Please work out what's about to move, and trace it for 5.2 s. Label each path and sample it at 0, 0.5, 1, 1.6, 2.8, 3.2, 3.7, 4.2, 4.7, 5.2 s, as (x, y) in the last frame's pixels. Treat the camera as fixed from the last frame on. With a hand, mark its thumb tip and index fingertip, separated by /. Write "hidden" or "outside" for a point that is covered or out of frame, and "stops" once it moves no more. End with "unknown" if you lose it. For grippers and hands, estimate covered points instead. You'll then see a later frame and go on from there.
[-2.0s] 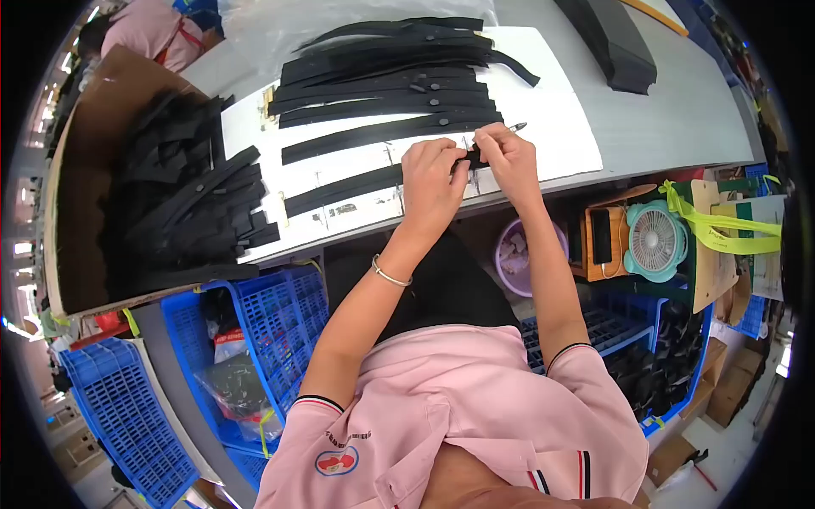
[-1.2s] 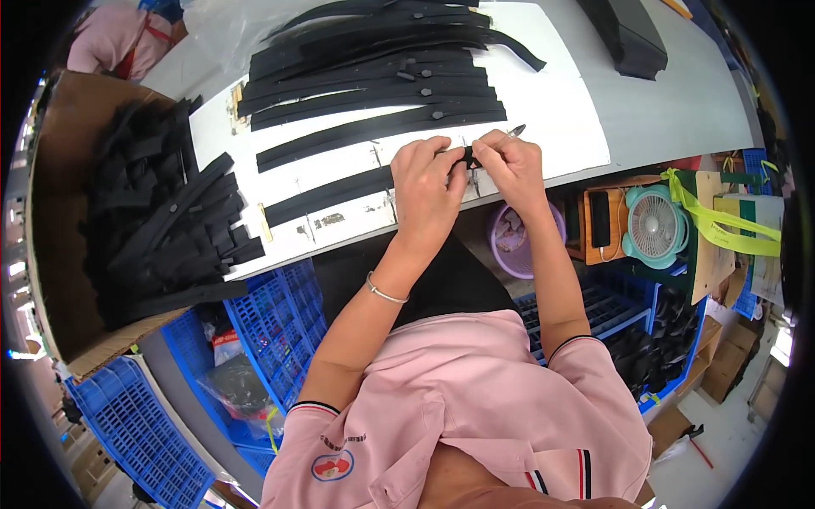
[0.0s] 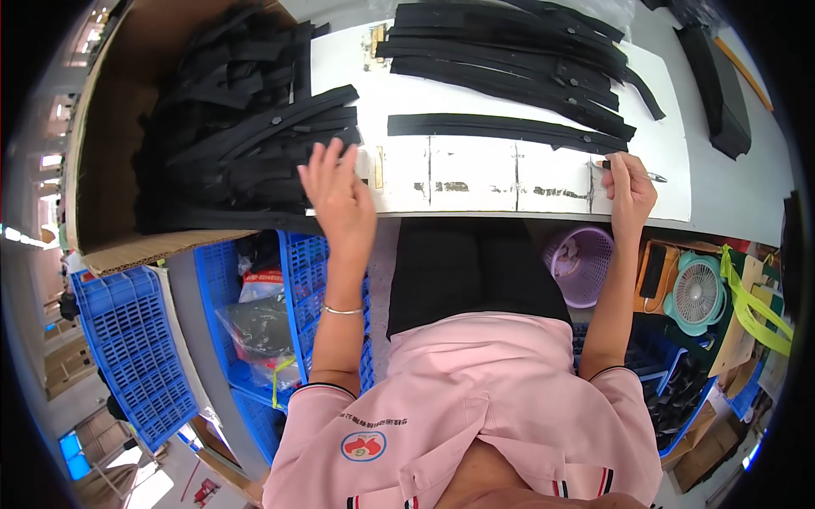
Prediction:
marking pen: (630, 171) (610, 171) (604, 165) (525, 192) (591, 211) (615, 223) (614, 229) (616, 226) (625, 216) (562, 172)
black zipper strip: (512, 127) (491, 122) (515, 108) stops
black zipper strip: hidden hidden (372, 158) (382, 167) (488, 181) (508, 189) (506, 187) (505, 184) (506, 171) (503, 164)
left hand: (351, 177)/(356, 146) (331, 186)/(335, 162) (472, 146)/(474, 139) (449, 173)/(450, 156) (514, 177)/(513, 158) (507, 189)/(511, 160) (464, 207)/(463, 180) (439, 225)/(419, 183) (449, 212)/(423, 169) (457, 209)/(429, 166)
right hand: (613, 157)/(606, 155) (595, 151)/(593, 129) (591, 149)/(592, 131) (521, 183)/(517, 160) (589, 189)/(592, 177) (604, 217)/(609, 203) (610, 224)/(611, 207) (617, 214)/(616, 195) (621, 199)/(622, 181) (535, 160)/(525, 147)

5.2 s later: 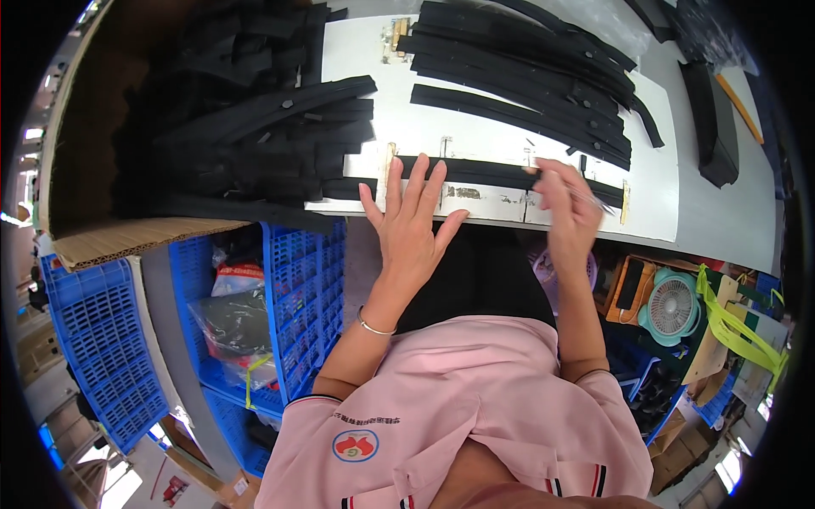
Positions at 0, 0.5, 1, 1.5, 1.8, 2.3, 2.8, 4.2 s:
marking pen: (573, 190) (487, 160) (487, 165) (486, 170) (572, 172) (561, 173) (553, 181) (607, 189)
left hand: (462, 215)/(440, 169) (464, 216)/(438, 166) (466, 216)/(439, 166) (461, 215)/(434, 168) (458, 214)/(432, 167) (518, 239)/(512, 184) (511, 233)/(509, 185) (574, 198)/(579, 190)
right hand: (549, 176)/(540, 162) (459, 160)/(458, 155) (459, 164)/(459, 166) (463, 177)/(459, 182) (549, 164)/(541, 165) (540, 163)/(536, 166) (535, 176)/(530, 178) (594, 181)/(588, 183)

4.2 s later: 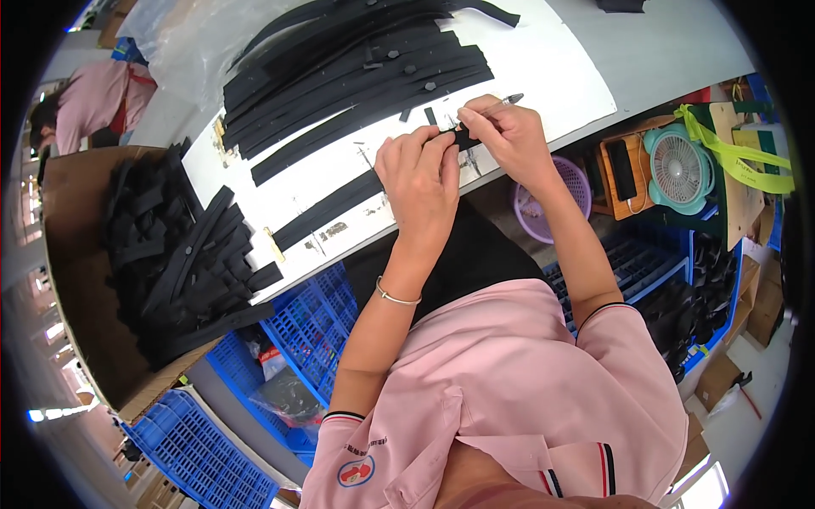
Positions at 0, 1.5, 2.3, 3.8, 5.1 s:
marking pen: (488, 112) (526, 111) (490, 166) (338, 188) (407, 158)
black zipper strip: (382, 177) (365, 123) stops
black zipper strip: hidden hidden (344, 195) (379, 178) (378, 181)
left hand: (453, 150)/(450, 139) (331, 166)/(322, 136) (430, 183)/(410, 147) (366, 237)/(311, 217) (363, 239)/(310, 220)
right hand: (464, 116)/(464, 121) (500, 108)/(492, 108) (462, 148)/(453, 128) (319, 204)/(318, 198) (377, 167)/(373, 171)

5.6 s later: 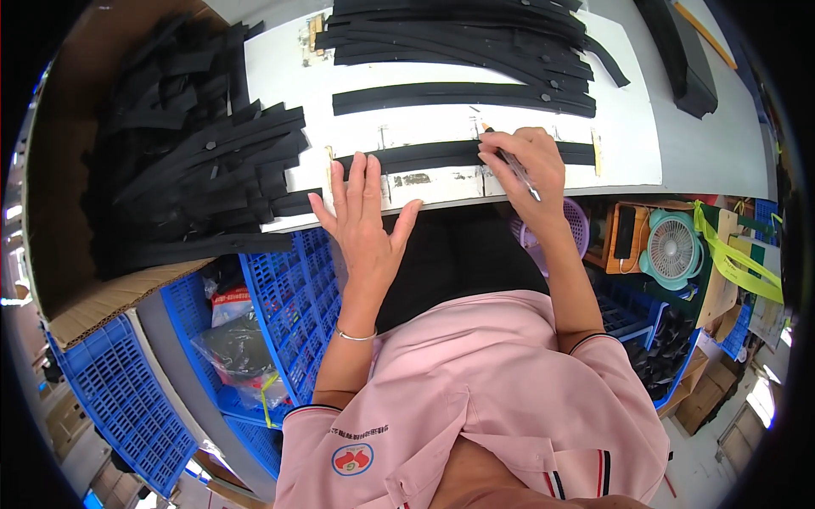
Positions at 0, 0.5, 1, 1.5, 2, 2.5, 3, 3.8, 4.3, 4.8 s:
marking pen: (512, 164) (507, 162) (516, 140) (517, 142) (510, 150) (595, 146) (579, 145) (578, 148) (603, 155) (601, 153)
black zipper strip: (466, 153) (467, 151) (471, 151) (468, 151) (476, 151) (492, 151) (494, 152) (480, 152) (470, 99) (492, 105)
left hand: (416, 204)/(371, 162) (469, 170)/(468, 157) (470, 165)/(471, 156) (468, 164)/(471, 155) (468, 162)/(469, 155) (464, 163)/(467, 156) (537, 159)/(541, 150) (532, 162)/(538, 148) (533, 145)/(525, 106) (309, 234)/(318, 199)
right hand: (488, 153)/(487, 138) (490, 154)/(487, 137) (490, 136)/(490, 133) (490, 137)/(490, 138) (485, 147)/(488, 152) (578, 134)/(566, 136) (562, 135)/(558, 136) (562, 146)/(555, 151) (590, 142)/(577, 143) (589, 139)/(578, 136)

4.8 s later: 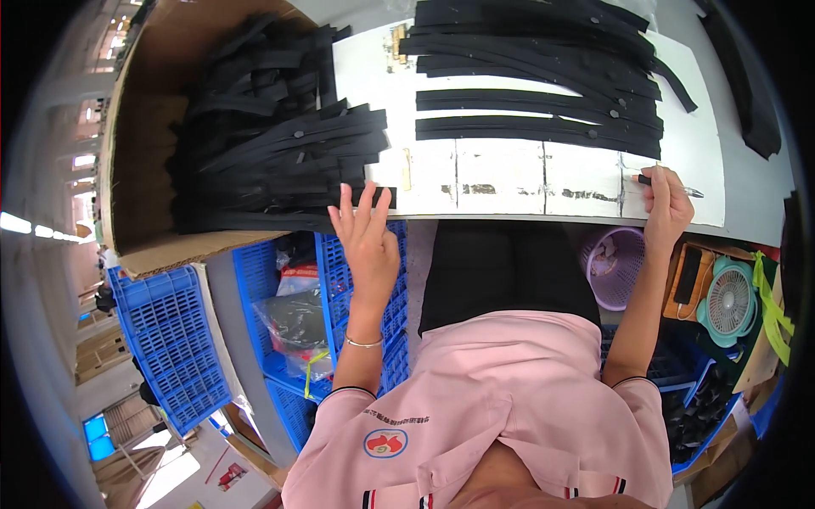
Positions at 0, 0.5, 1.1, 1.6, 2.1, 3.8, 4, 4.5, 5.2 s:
marking pen: (666, 186) (673, 181) (623, 217) (659, 220) (637, 214) (587, 157) (585, 159) (583, 161) (649, 174)
black zipper strip: (299, 207) (372, 181) (504, 169) (538, 161) (535, 168) stops
left hand: (382, 225)/(394, 195) (482, 168)/(485, 155) (549, 208)/(548, 160) (480, 198)/(449, 152) (482, 207)/(456, 165) (481, 210)/(454, 167) (480, 209)/(452, 167) (533, 212)/(528, 174) (525, 209)/(522, 173)
right hand: (656, 170)/(645, 166) (660, 168)/(653, 155) (610, 207)/(624, 184) (646, 205)/(656, 186) (622, 188)/(621, 169) (561, 146)/(550, 150) (566, 147)/(558, 152) (560, 150)/(558, 158) (633, 155)/(619, 162)

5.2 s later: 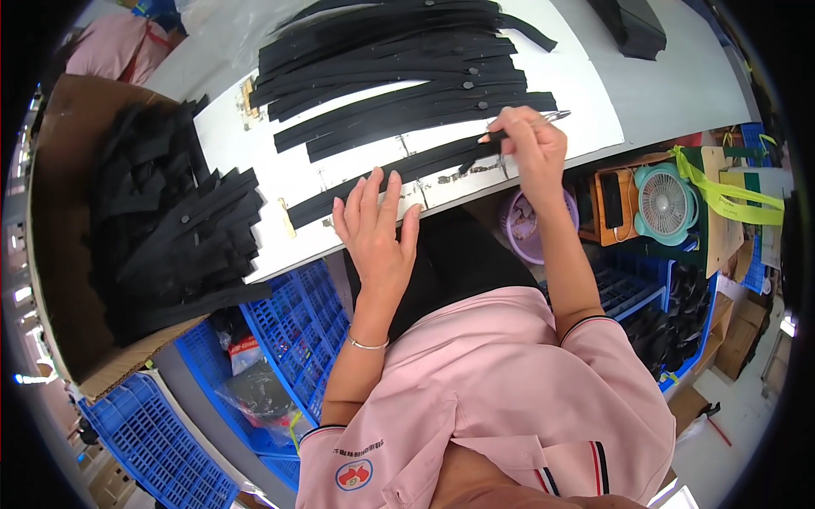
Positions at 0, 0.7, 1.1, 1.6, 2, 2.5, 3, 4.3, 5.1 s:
marking pen: (523, 126) (521, 128) (526, 131) (518, 137) (537, 141) (543, 133) (491, 92) (321, 257) (482, 151)
black zipper strip: (410, 168) (411, 171) (411, 172) (408, 171) (396, 109) hidden hidden hidden hidden
black zipper strip: hidden hidden hidden hidden hidden hidden hidden (220, 294) (339, 207)
pile of black zipper strips: (385, 48) (385, 48) (385, 48) (385, 48) (390, 64) (369, 30) (364, 33) (316, 29) (316, 29)
left hand: (414, 209)/(397, 177) (484, 156)/(479, 141) (483, 156)/(479, 143) (483, 156)/(479, 141) (462, 103)/(439, 52) (424, 12)/outside outside (289, 301)/(288, 292) (327, 236)/(306, 219)
right hand: (500, 115)/(488, 127) (502, 117)/(496, 124) (506, 119)/(502, 125) (499, 127)/(502, 140) (517, 129)/(510, 143) (518, 122)/(509, 120) (466, 106)/(468, 73) (320, 269)/(297, 259) (466, 149)/(452, 140)

